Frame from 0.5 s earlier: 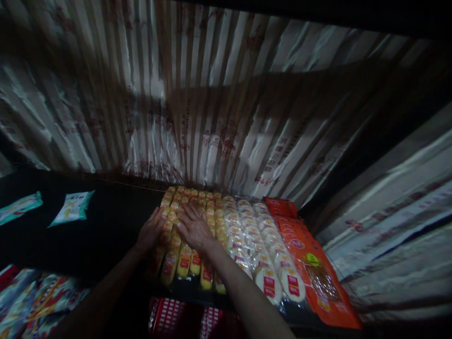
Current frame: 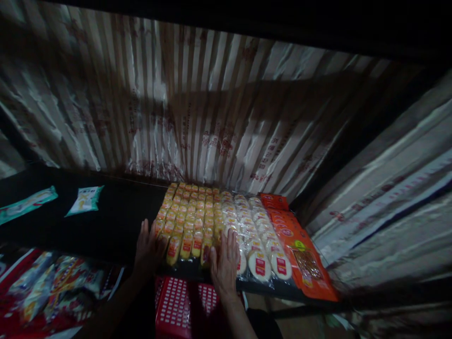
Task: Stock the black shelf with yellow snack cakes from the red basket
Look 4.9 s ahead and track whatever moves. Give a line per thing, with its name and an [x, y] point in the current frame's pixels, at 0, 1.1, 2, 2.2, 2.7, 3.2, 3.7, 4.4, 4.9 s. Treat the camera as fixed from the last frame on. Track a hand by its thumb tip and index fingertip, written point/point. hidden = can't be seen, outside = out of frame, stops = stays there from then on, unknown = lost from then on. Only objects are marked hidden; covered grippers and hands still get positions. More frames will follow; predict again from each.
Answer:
left hand: [163, 240]/[155, 222] [178, 251]/[173, 230] [176, 256]/[173, 235] unknown
right hand: [214, 249]/[223, 231] [202, 254]/[212, 237] [183, 262]/[185, 244] [181, 263]/[182, 245] [178, 259]/[178, 243] [172, 262]/[171, 245] stops

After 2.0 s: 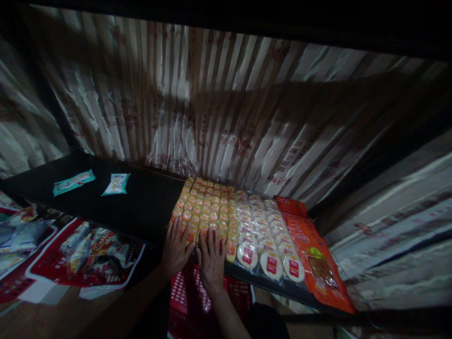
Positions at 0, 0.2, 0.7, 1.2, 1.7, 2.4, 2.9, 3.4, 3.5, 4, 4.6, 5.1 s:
right hand: [198, 248]/[200, 233] [196, 249]/[198, 234] [194, 245]/[195, 231] [189, 247]/[189, 232] [191, 245]/[191, 231] [190, 245]/[191, 231] [190, 246]/[190, 231] [205, 255]/[209, 239] [213, 258]/[217, 243] [218, 260]/[223, 245] [220, 269]/[229, 253] [221, 268]/[227, 251]

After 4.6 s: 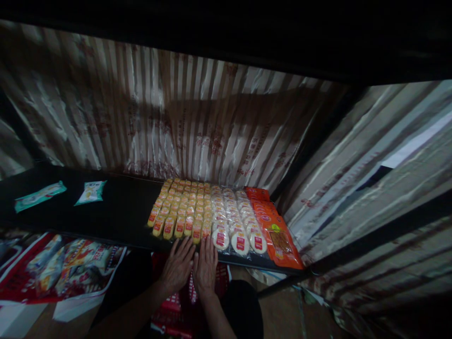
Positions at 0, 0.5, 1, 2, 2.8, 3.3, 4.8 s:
left hand: [192, 261]/[197, 248] [193, 260]/[197, 246] [193, 262]/[199, 249] [192, 267]/[198, 252] [196, 262]/[200, 244] [198, 258]/[201, 243] [178, 238]/[181, 222]
right hand: [198, 254]/[204, 239] [198, 253]/[203, 237] [198, 255]/[203, 239] [198, 255]/[203, 239] [198, 256]/[203, 237] [199, 253]/[203, 236] [186, 234]/[194, 220]

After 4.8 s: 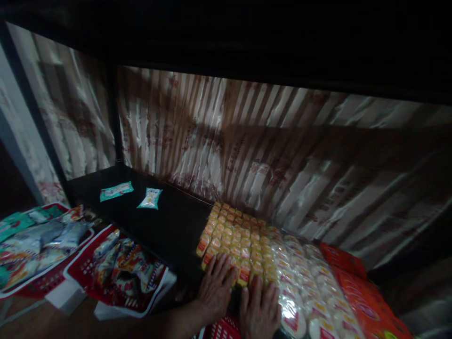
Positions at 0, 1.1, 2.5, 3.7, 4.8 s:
left hand: [232, 291]/[237, 270] [230, 288]/[234, 266] [213, 260]/[213, 237] stops
right hand: [244, 291]/[260, 278] [239, 285]/[253, 272] [242, 286]/[254, 274] [247, 289]/[255, 273] [250, 287]/[263, 275]

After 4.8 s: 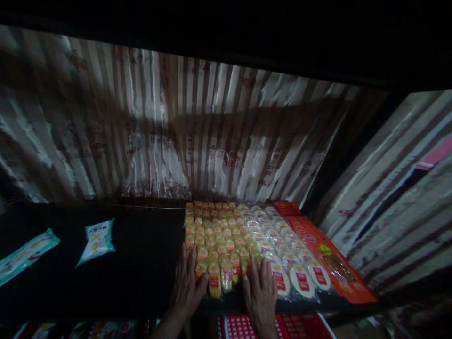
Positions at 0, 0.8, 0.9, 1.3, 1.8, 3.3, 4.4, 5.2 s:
left hand: [202, 271]/[194, 248] [199, 271]/[193, 248] [198, 271]/[192, 248] [197, 271]/[191, 249] [197, 271]/[190, 249] [189, 279]/[185, 256] [193, 283]/[182, 257] [196, 285]/[188, 258]
right hand: [246, 279]/[253, 261] [260, 286]/[267, 268] [260, 287]/[266, 270] [258, 280]/[264, 264] [248, 288]/[260, 271] [208, 297]/[206, 274] [196, 288]/[198, 264] [197, 286]/[198, 264]

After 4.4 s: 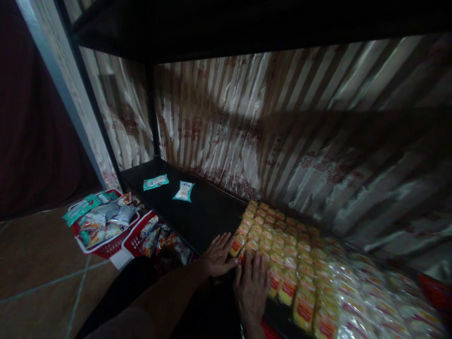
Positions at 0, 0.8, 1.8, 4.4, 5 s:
left hand: [238, 260]/[235, 237] [240, 264]/[240, 241] [238, 260]/[236, 240] [207, 202]/[210, 200] [174, 227]/[182, 226]

